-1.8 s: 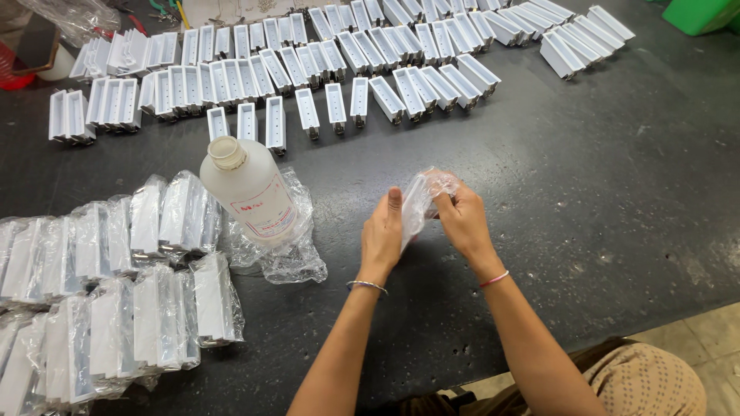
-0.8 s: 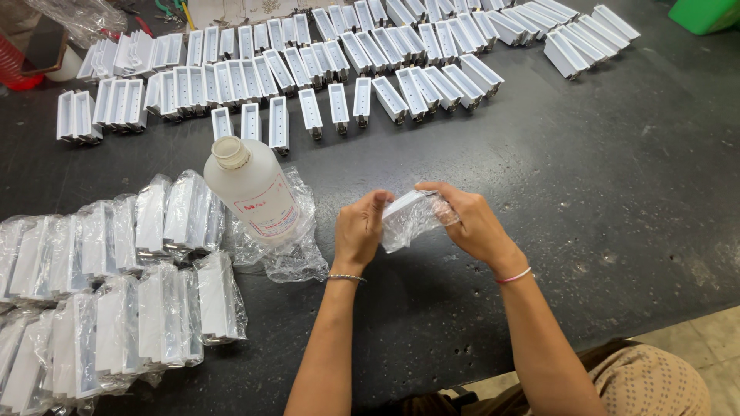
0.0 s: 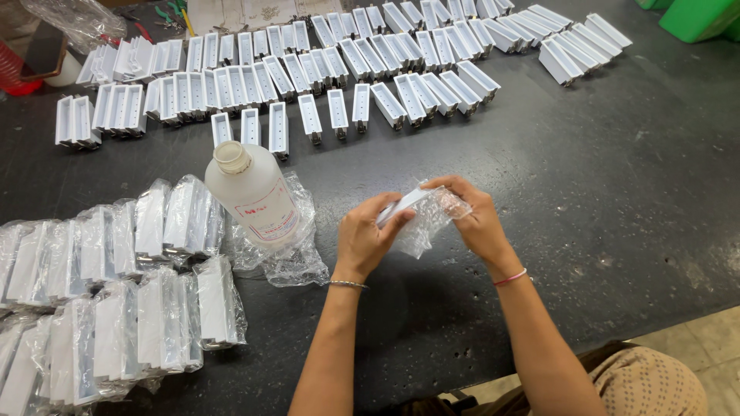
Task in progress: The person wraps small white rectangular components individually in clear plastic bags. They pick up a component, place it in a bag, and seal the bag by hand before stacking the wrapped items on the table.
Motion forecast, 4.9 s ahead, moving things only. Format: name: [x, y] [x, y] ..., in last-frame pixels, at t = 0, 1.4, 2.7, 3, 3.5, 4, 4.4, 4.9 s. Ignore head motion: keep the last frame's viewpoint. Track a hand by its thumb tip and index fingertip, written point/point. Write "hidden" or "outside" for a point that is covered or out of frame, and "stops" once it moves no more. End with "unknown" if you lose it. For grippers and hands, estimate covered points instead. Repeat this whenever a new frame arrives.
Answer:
white component in clear plastic bag: [413, 213] [410, 227] [376, 210] [376, 207] [380, 210] [384, 213] [394, 225] [401, 217]
left hand: [414, 214]/[401, 202] [343, 182]/[365, 190] [350, 183]/[354, 186] [350, 183]/[354, 184] [354, 186]/[362, 185] [364, 188]/[367, 182] [376, 189]/[385, 188] [352, 186]/[363, 186]
right hand: [438, 197]/[426, 189] [437, 192]/[426, 187] [423, 202]/[426, 187] [425, 196]/[427, 188] [443, 185]/[441, 181] [423, 206]/[412, 189] [403, 217]/[406, 216] [421, 207]/[417, 204]

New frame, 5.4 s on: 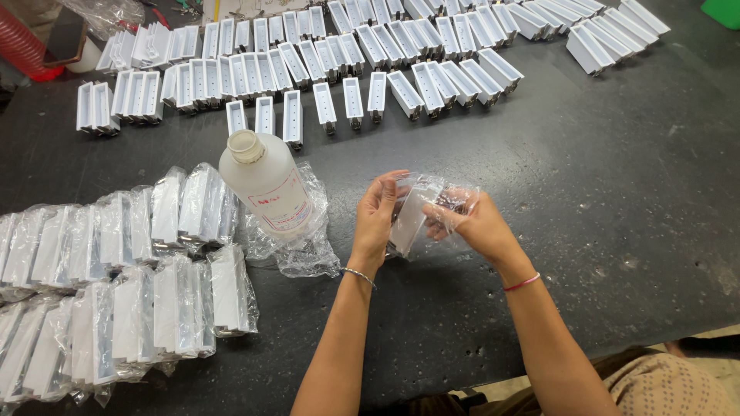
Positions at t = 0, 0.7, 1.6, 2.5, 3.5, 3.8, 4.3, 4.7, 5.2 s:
white component in clear plastic bag: [413, 216] [403, 224] [413, 236] [444, 243] [485, 272] [478, 274] [512, 243] [497, 235] [511, 231]
left hand: [391, 179]/[407, 174] [406, 210]/[400, 178] [416, 230]/[426, 188] [447, 225]/[441, 171] [499, 264]/[474, 191] [484, 260]/[461, 193] [505, 295]/[489, 213] [480, 229]/[474, 224] [491, 233]/[495, 222]
right hand: [428, 208]/[425, 206] [452, 202]/[466, 172] [468, 203]/[451, 192] [463, 221]/[439, 195] [491, 250]/[473, 223] [484, 255]/[467, 234] [542, 223]/[535, 206] [515, 234]/[513, 216] [516, 228]/[521, 216]

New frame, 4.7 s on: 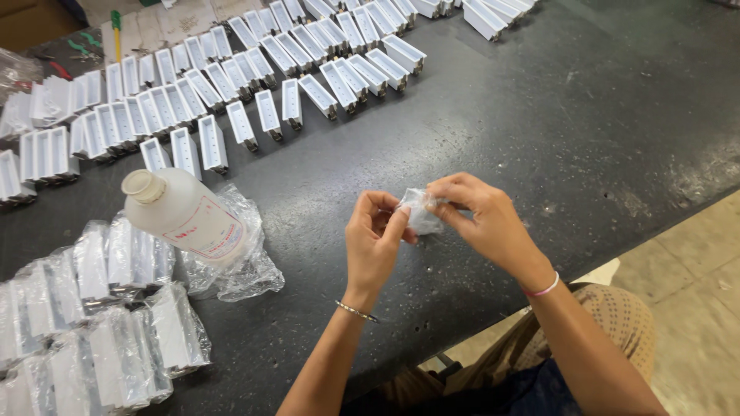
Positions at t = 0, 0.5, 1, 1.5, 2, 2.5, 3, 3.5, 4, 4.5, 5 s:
left hand: [405, 210]/[398, 206] [413, 212]/[416, 200] [415, 216]/[405, 200] [414, 219]/[404, 188] [411, 221]/[406, 212] [401, 224]/[413, 214] [413, 217]/[403, 212] [429, 228]/[411, 199] [429, 218]/[412, 191] [430, 216]/[415, 190] [427, 212]/[415, 205]
right hand: [432, 207]/[428, 191] [433, 201]/[437, 189] [425, 212]/[422, 203] [427, 220]/[417, 206] [421, 215]/[415, 207] [422, 223]/[414, 191] [422, 225]/[414, 202] [428, 207]/[422, 192] [436, 202]/[430, 187] [438, 193]/[433, 179] [434, 207]/[428, 192]

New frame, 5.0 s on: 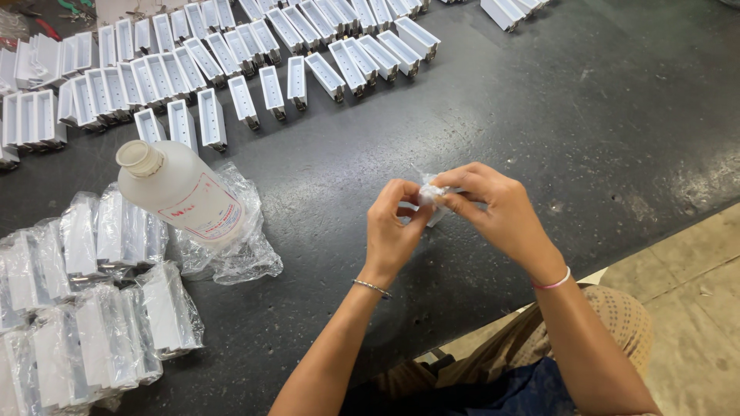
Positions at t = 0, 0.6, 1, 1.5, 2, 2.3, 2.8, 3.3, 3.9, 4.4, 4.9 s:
white component in clear plastic bag: [431, 198] [438, 196] [446, 191] [444, 189] [437, 190] [443, 192] [443, 185] [443, 184] [430, 203] [399, 197] [422, 196]
left hand: [433, 203]/[421, 195] [430, 210]/[425, 191] [444, 215]/[439, 199] [455, 211]/[441, 203] [430, 198]/[425, 200] [446, 215]/[436, 203] [441, 209]/[439, 195] [441, 211]/[441, 195] [428, 202]/[428, 186] [395, 205]/[391, 201] [385, 198]/[389, 179]
right hand: [442, 199]/[437, 183] [449, 194]/[443, 178] [456, 182]/[453, 170] [454, 185]/[452, 172] [444, 194]/[443, 177] [451, 185]/[452, 170] [450, 188]/[447, 170] [453, 190]/[449, 165] [437, 207]/[432, 180] [415, 218]/[410, 202] [431, 198]/[434, 179]

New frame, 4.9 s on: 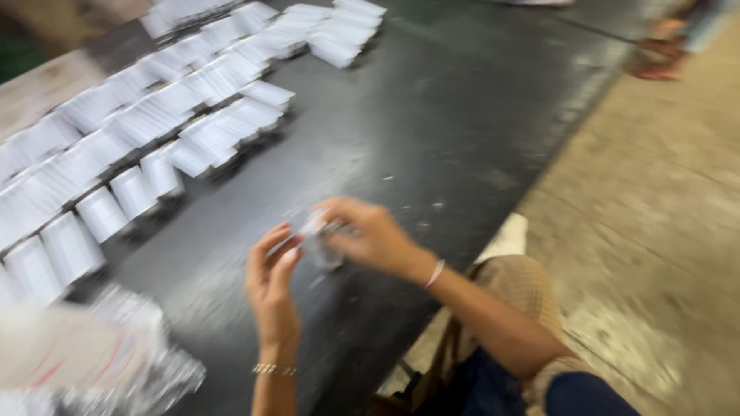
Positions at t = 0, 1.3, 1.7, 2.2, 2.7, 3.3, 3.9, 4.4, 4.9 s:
white component in clear plastic bag: [320, 239] [316, 224] [222, 225] outside hidden hidden hidden hidden hidden
white plastic bottle with red label: [75, 349] [75, 349] [75, 349] [75, 349] [75, 349] [18, 346] outside [44, 328] [42, 355]
clear plastic bag: hidden hidden hidden hidden hidden hidden [173, 287] [193, 235] [208, 230]
left hand: [286, 255]/[284, 235] [327, 227]/[300, 207] [243, 243]/[215, 216] outside outside [112, 310]/[10, 344] [30, 351]/outside [132, 303]/[2, 342] [126, 308]/outside
right hand: [329, 238]/[325, 220] [334, 234]/[330, 226] [347, 209]/[338, 200] [340, 229]/[338, 229] [331, 255]/[325, 251] [193, 328]/[178, 317] [188, 272]/[194, 275] [227, 236]/[229, 242] [245, 205]/[244, 210]

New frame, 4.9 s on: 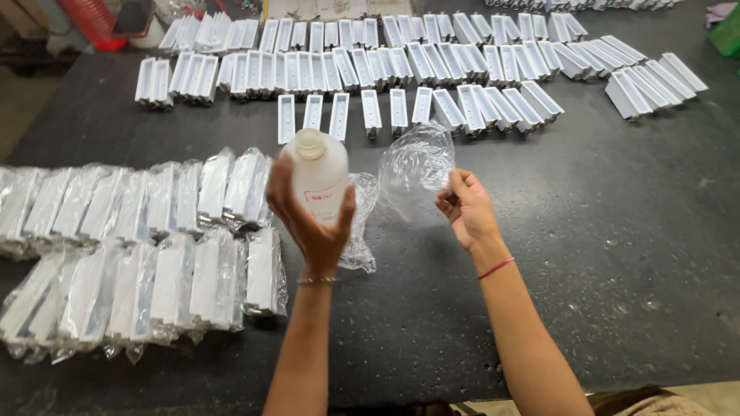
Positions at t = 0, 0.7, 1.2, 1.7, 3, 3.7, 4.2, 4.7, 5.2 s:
clear plastic bag: [416, 171] [409, 201] [430, 176] [412, 186] [414, 201] [429, 190] [439, 196] [440, 198] [444, 206]
white rectangular component: [447, 110] [447, 110] [447, 110] [447, 110] [469, 175] [474, 199] [450, 191] [440, 200] [440, 200]
left hand: [356, 186]/[289, 163] [382, 201]/[380, 204] [412, 210]/[393, 196] [405, 224]/[417, 196] [411, 222]/[412, 183] [445, 226]/[455, 187] [465, 239]/[479, 204] [473, 247]/[493, 202] [404, 205]/[394, 180]
right hand: [457, 174]/[451, 176] [471, 178]/[454, 181] [468, 179]/[464, 186] [438, 208]/[446, 174] [480, 190]/[490, 194] [482, 206]/[482, 213] [460, 221]/[458, 219] [459, 234]/[457, 233] [493, 217]/[481, 215]

